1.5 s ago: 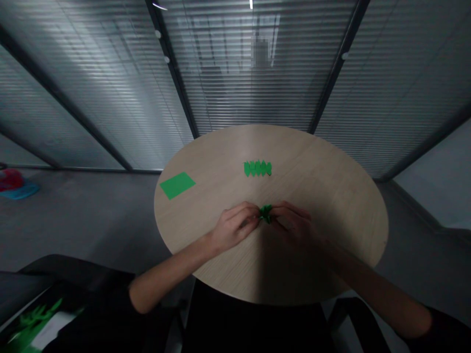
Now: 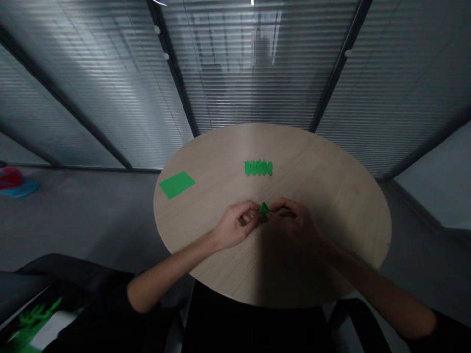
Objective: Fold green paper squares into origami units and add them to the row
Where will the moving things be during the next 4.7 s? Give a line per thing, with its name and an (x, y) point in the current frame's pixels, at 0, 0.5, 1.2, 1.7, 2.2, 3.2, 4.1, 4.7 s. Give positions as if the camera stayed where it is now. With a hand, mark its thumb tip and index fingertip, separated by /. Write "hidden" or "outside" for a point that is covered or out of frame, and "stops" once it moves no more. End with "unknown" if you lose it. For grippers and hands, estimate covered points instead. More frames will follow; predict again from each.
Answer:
left hand: (262, 217)/(260, 219) (263, 215)/(263, 216) (263, 223)/(258, 229) (261, 223)/(249, 230) (260, 219)/(253, 227) (269, 204)/(260, 215) (269, 205)/(264, 213) (266, 207)/(264, 203)
right hand: (268, 214)/(270, 215) (265, 215)/(268, 223) (265, 214)/(270, 226) (262, 217)/(267, 225) (261, 218)/(268, 227) (258, 223)/(265, 233) (265, 211)/(269, 225) (267, 207)/(268, 219)

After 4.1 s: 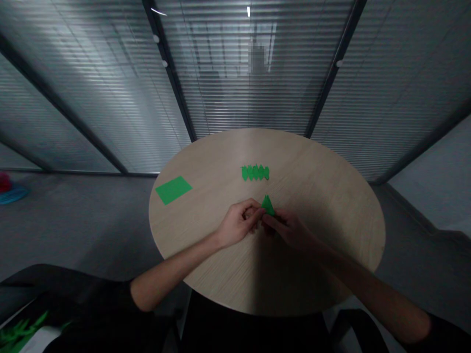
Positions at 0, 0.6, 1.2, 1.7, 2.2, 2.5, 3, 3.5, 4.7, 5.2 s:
left hand: (266, 210)/(261, 218) (263, 212)/(261, 208) (262, 212)/(265, 213) (266, 214)/(260, 217) (269, 219)/(262, 211) (266, 212)/(261, 212) (266, 211)/(260, 205) (267, 211)/(263, 216) (259, 212)/(265, 204) (265, 214)/(265, 209)
right hand: (262, 216)/(266, 230) (264, 212)/(266, 224) (268, 210)/(266, 224) (267, 212)/(264, 226) (267, 209)/(266, 224) (267, 210)/(265, 224) (267, 212)/(272, 222) (267, 212)/(268, 218) stops

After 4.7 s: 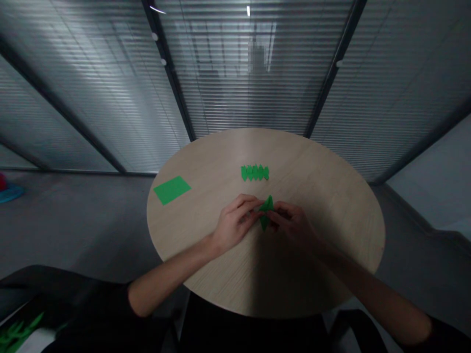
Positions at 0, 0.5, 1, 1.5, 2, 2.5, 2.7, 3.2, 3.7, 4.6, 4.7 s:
left hand: (259, 213)/(265, 204) (264, 214)/(265, 210) (263, 214)/(261, 213) (264, 212)/(261, 211) (265, 211)/(262, 216) (266, 210)/(261, 218) (268, 213)/(263, 221) (268, 212)/(263, 223) (270, 217)/(263, 224) (269, 216)/(262, 226) (266, 210)/(261, 217)

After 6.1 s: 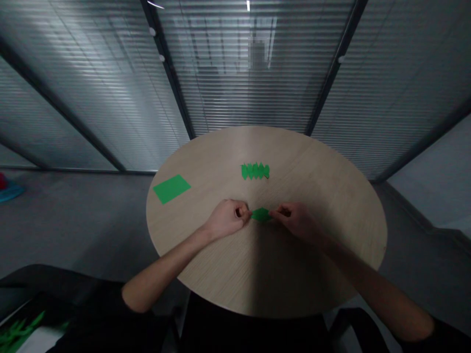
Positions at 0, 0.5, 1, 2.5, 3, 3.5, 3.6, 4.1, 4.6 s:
left hand: (250, 214)/(243, 224) (260, 233)/(268, 225) (256, 239)/(267, 227) (259, 222)/(260, 222) (258, 221)/(259, 223) stops
right hand: (269, 212)/(279, 221) (271, 215)/(279, 221) (277, 225)/(262, 216) (268, 219)/(267, 223) stops

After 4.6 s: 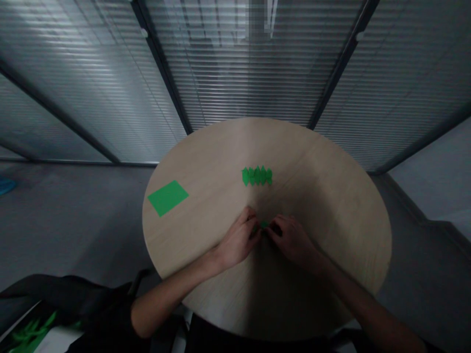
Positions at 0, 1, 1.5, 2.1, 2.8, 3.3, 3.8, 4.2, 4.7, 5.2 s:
left hand: (259, 232)/(261, 232) (260, 230)/(260, 229) (259, 229)/(262, 228) (258, 230)/(260, 222) (257, 229)/(261, 225) (260, 234)/(261, 232) (253, 231)/(261, 232) (253, 228)/(261, 232) (259, 232)/(262, 229) (259, 230)/(262, 225)
right hand: (268, 229)/(271, 233) (269, 229)/(273, 233) (269, 230)/(275, 233) (271, 229)/(278, 227) (273, 231)/(274, 225) (280, 228)/(277, 227) (279, 223)/(275, 225) (272, 233)/(270, 227) stops

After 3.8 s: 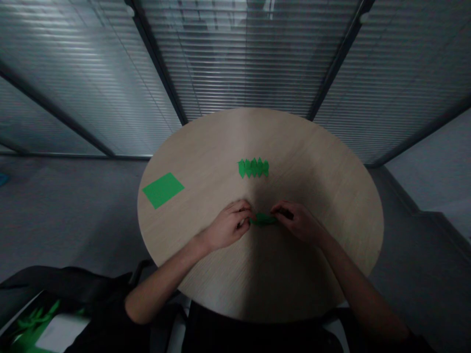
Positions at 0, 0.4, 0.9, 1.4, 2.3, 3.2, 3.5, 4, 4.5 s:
folded green paper origami unit: (261, 220) (260, 218) (260, 217) (258, 217) (265, 209) (256, 207) (259, 216) stops
left hand: (249, 221)/(257, 222) (249, 218)/(257, 222) (255, 223)/(258, 220) (255, 220)/(258, 215) (263, 220)/(258, 219) (253, 213)/(253, 212) (255, 221)/(255, 219) (255, 225)/(255, 225) (254, 221)/(253, 223)
right hand: (275, 214)/(271, 215) (268, 223)/(266, 218) (267, 221)/(266, 217) (269, 221)/(266, 218) (262, 222)/(263, 217) (265, 216)/(265, 207) (268, 221)/(262, 214) (263, 223)/(259, 223) (262, 219)/(260, 222)

